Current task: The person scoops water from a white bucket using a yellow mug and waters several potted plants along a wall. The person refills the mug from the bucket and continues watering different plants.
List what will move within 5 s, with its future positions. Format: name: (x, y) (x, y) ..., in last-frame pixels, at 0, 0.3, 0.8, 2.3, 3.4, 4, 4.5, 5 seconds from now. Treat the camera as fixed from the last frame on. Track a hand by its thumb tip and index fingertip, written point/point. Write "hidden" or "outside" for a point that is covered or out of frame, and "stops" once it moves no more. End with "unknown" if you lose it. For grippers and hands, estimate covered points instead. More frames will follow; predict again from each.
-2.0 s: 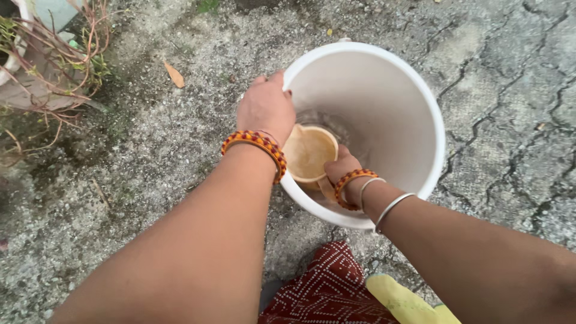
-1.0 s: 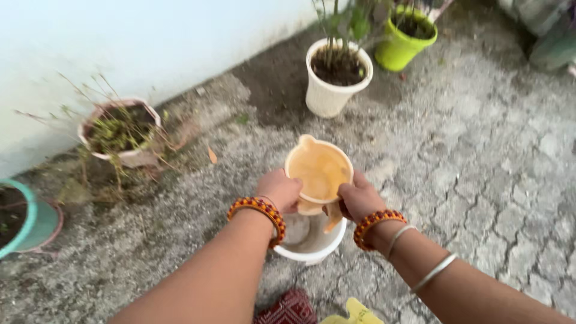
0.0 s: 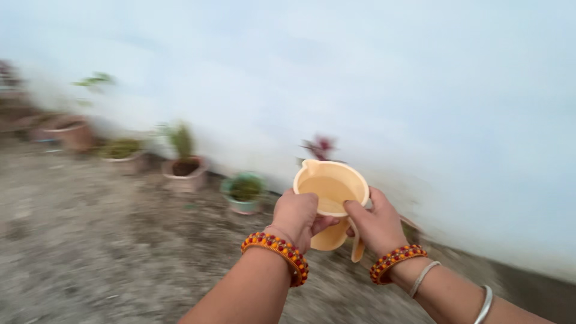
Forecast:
yellow plastic mug: (330, 200) (220, 174) (48, 162) (168, 122) (147, 115) (91, 102) (97, 107) (97, 112)
left hand: (314, 200)/(319, 191) (200, 172)/(206, 159) outside/(13, 143) (101, 88)/(104, 62) (57, 85)/(53, 65) (13, 84)/(12, 62) (31, 83)/(33, 64) (24, 86)/(26, 66)
right hand: (348, 202)/(353, 193) (239, 162)/(240, 157) (73, 141)/(75, 136) (187, 96)/(187, 101) (168, 90)/(166, 94) (109, 73)/(109, 79) (114, 77)/(112, 82) (114, 82)/(111, 86)

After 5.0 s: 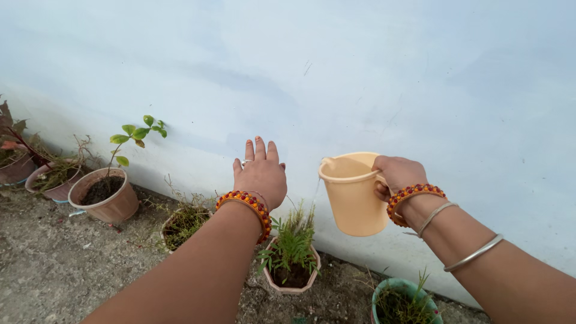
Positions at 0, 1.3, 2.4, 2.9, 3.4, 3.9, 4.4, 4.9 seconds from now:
yellow plastic mug: (355, 193) (317, 180) (296, 203) (436, 277) outside outside outside outside
left hand: (279, 167)/(268, 143) (244, 166)/(233, 145) (225, 194)/(228, 196) (444, 305)/(360, 265) outside unknown
right hand: (377, 164)/(379, 168) (337, 149)/(340, 154) (322, 155)/(327, 161) (448, 189)/(451, 197) outside outside outside outside

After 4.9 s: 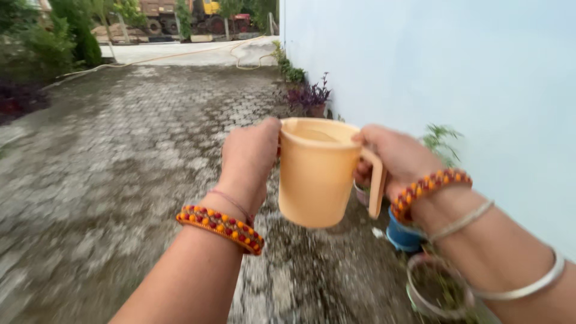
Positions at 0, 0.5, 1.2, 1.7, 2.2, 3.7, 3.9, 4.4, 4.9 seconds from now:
yellow plastic mug: (318, 173) (310, 169) (303, 130) (295, 132) (297, 119) (279, 91) (280, 99) (270, 72) (258, 44)
left hand: (272, 126)/(281, 145) (262, 121)/(271, 135) (269, 84)/(279, 90) (258, 87)/(270, 94) (260, 71)/(269, 82) (249, 47)/(255, 58) (245, 52)/(249, 64) (236, 28)/(244, 37) (233, 7)/(239, 10)
right hand: (359, 135)/(361, 144) (350, 127)/(351, 137) (348, 74)/(332, 97) (335, 88)/(331, 101) (336, 70)/(339, 83) (312, 51)/(314, 61) (311, 54)/(313, 65) (300, 32)/(303, 44) (284, 14)/(287, 24)

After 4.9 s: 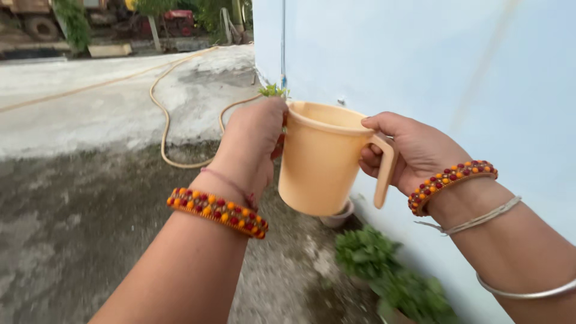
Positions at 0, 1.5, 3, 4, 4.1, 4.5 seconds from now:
yellow plastic mug: (322, 159) (289, 71) (301, 95) stops
left hand: (284, 106)/(292, 109) (268, 56)/(274, 57) (286, 82)/(292, 77) (292, 88)/(297, 82) stops
right hand: (367, 117)/(369, 130) (302, 51)/(303, 56) (312, 80)/(311, 83) stops

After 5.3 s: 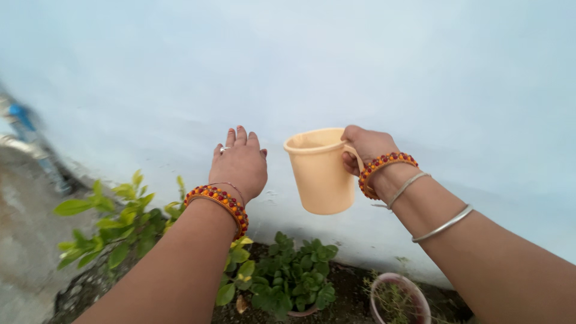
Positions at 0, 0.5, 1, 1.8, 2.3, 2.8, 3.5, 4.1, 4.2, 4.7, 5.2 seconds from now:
yellow plastic mug: (321, 171) (358, 190) (359, 192) (357, 193) (361, 194) (360, 193) (369, 193) (373, 192) (380, 189) (401, 188) (400, 200)
left hand: (260, 152)/(249, 137) (286, 157)/(276, 142) (291, 164)/(283, 147) (294, 162)/(290, 147) (300, 161)/(296, 145) (298, 160)/(294, 145) (304, 161)/(300, 148) (315, 161)/(311, 148) (323, 156)/(319, 143) (344, 151)/(341, 139) (343, 159)/(340, 144)
right hand: (344, 133)/(349, 143) (373, 151)/(375, 161) (371, 149)/(372, 158) (372, 150)/(373, 160) (377, 151)/(376, 162) (376, 146)/(379, 158) (390, 150)/(395, 160) (408, 152)/(408, 164) (417, 148)/(418, 161) (429, 152)/(429, 164) (422, 161)/(422, 173)

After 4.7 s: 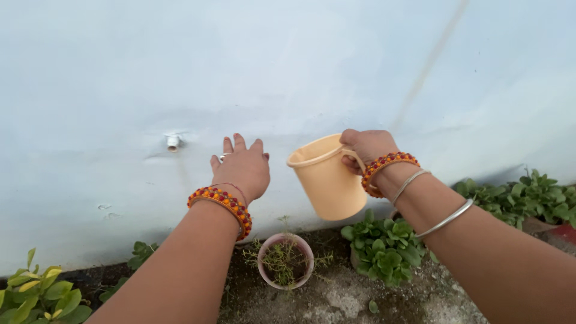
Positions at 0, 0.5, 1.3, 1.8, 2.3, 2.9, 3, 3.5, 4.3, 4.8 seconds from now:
yellow plastic mug: (328, 177) (330, 187) (321, 184) (323, 183) (321, 184) (320, 177) (320, 176) (320, 178) (334, 190) (365, 192)
left hand: (264, 156)/(257, 143) (265, 163)/(257, 148) (270, 162)/(263, 144) (270, 163)/(265, 145) (272, 162)/(266, 145) (273, 162)/(266, 145) (273, 161)/(266, 145) (274, 165)/(266, 151) (292, 161)/(283, 156) (311, 164)/(304, 160)
right hand: (343, 135)/(346, 147) (339, 144)/(341, 155) (329, 138)/(333, 151) (331, 137)/(336, 148) (330, 137)/(334, 150) (328, 130)/(333, 143) (328, 128)/(334, 142) (328, 131)/(333, 145) (362, 145)/(359, 156) (379, 146)/(385, 159)

